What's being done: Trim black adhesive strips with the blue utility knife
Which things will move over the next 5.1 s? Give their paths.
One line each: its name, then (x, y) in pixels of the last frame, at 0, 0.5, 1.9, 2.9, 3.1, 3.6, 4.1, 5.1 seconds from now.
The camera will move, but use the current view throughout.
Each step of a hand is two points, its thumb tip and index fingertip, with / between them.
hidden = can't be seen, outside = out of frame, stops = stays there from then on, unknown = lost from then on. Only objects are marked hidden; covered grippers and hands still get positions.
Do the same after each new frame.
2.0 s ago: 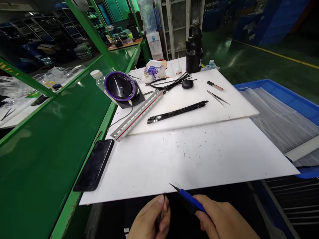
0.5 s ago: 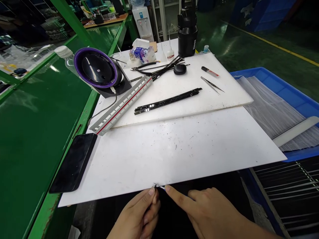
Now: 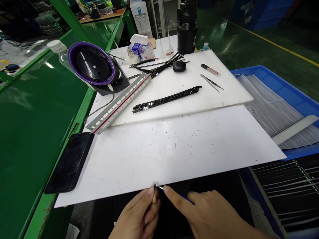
blue utility knife: (178, 195) (174, 195) (174, 193) (176, 190) (174, 190) (170, 195) (176, 197) (176, 198)
thin black adhesive strip: (155, 191) (154, 190) (154, 190) (147, 207) (147, 197) (150, 192) stops
left hand: (155, 185)/(156, 209) (156, 185)/(154, 207) (154, 187)/(155, 206) (150, 194)/(158, 205) (149, 189)/(153, 206) (152, 187)/(154, 204) stops
right hand: (191, 213)/(166, 189) (190, 214)/(165, 190) (186, 209)/(166, 187) (193, 206)/(172, 182) (189, 207)/(168, 182) (185, 213)/(160, 189) (190, 215)/(161, 188) (189, 215)/(162, 188)

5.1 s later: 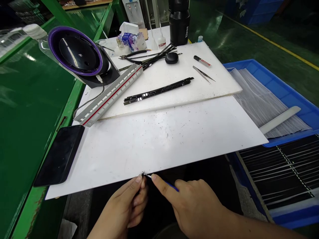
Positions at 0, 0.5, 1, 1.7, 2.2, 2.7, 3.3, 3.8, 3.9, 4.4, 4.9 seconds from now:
blue utility knife: (167, 184) (162, 182) (168, 183) (163, 179) (169, 180) (162, 182) (168, 183) (163, 184) (163, 184) (163, 180) (165, 179)
left hand: (143, 174)/(144, 193) (144, 175)/(139, 197) (143, 174)/(138, 197) (144, 175)/(139, 198) (144, 176)/(137, 199) (145, 177)/(143, 192) (145, 177)/(142, 190) (146, 175)/(144, 189) (147, 175)/(144, 189) (144, 176)/(140, 192) (144, 177)/(140, 193)
right hand: (179, 198)/(154, 175) (175, 197)/(153, 177) (179, 196)/(154, 176) (175, 190)/(152, 173) (180, 193)/(154, 176) (173, 193)/(153, 175) (178, 196)/(154, 177) (174, 199)/(154, 177) (175, 200)/(153, 177) (174, 189)/(155, 173) (178, 191)/(154, 175)

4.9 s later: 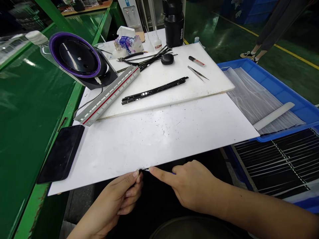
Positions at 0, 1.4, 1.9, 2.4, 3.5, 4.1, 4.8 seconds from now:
blue utility knife: (161, 173) (152, 180) stops
thin black adhesive strip: (140, 173) (132, 185) (133, 181) (134, 179) stops
right hand: (174, 184)/(151, 169) (164, 195)/(144, 172) stops

